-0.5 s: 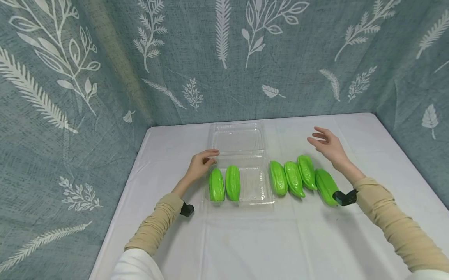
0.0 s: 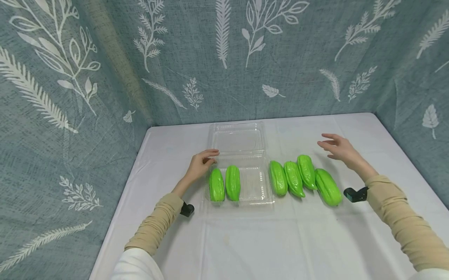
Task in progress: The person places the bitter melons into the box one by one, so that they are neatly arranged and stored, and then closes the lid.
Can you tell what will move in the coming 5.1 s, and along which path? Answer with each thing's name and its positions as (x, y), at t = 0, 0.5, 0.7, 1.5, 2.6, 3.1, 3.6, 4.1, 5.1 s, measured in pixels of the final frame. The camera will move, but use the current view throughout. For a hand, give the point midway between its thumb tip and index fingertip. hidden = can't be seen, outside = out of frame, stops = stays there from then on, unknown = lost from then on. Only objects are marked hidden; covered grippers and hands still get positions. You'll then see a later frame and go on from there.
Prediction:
green bitter melon: (328, 187) (328, 187) (328, 187) (328, 187) (330, 187) (330, 187) (333, 182) (334, 177) (339, 167)
right hand: (309, 138) (306, 153) (308, 159) (307, 170) (307, 173) (308, 171) (311, 166) (313, 162) (320, 152)

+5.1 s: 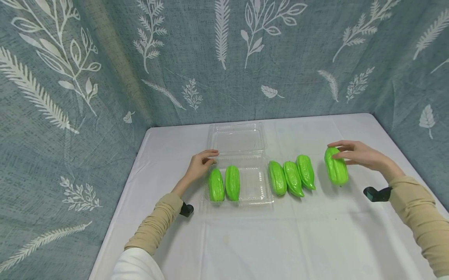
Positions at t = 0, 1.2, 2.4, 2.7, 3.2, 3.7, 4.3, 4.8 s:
green bitter melon: (336, 166) (311, 165) (275, 164) (269, 166) (258, 167) (251, 171) (247, 177) (245, 181)
right hand: (318, 151) (297, 150) (266, 149) (259, 151) (250, 151) (242, 155) (238, 162) (235, 166)

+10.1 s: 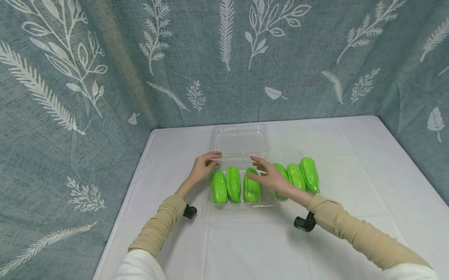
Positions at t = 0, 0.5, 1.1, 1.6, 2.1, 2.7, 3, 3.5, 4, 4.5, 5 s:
right hand: (240, 165) (247, 163) (263, 156) (284, 148) (301, 146) (297, 157) stops

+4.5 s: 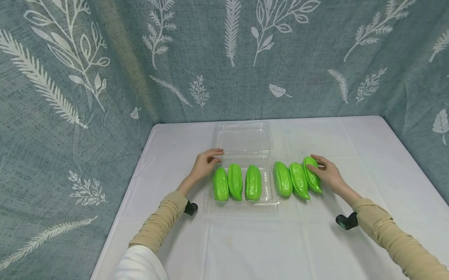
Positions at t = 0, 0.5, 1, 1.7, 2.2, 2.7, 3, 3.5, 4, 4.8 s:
green bitter melon: (312, 174) (313, 174) (316, 166) (323, 153) (316, 154) (310, 154) (304, 156) (295, 157) (285, 159) (269, 163)
right hand: (298, 160) (300, 158) (304, 151) (311, 138) (306, 140) (299, 139) (294, 141) (285, 143) (275, 145) (260, 149)

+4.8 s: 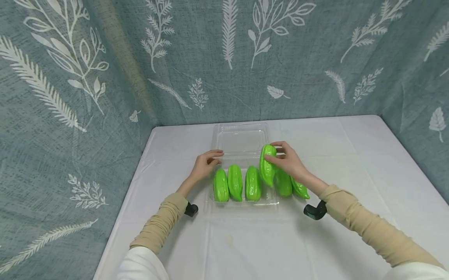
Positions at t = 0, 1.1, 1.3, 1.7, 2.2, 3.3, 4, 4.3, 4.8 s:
green bitter melon: (267, 164) (264, 177) stops
right hand: (258, 150) (250, 165) (250, 167) (252, 166) (252, 166) (252, 166) (255, 166) (262, 163) (280, 152)

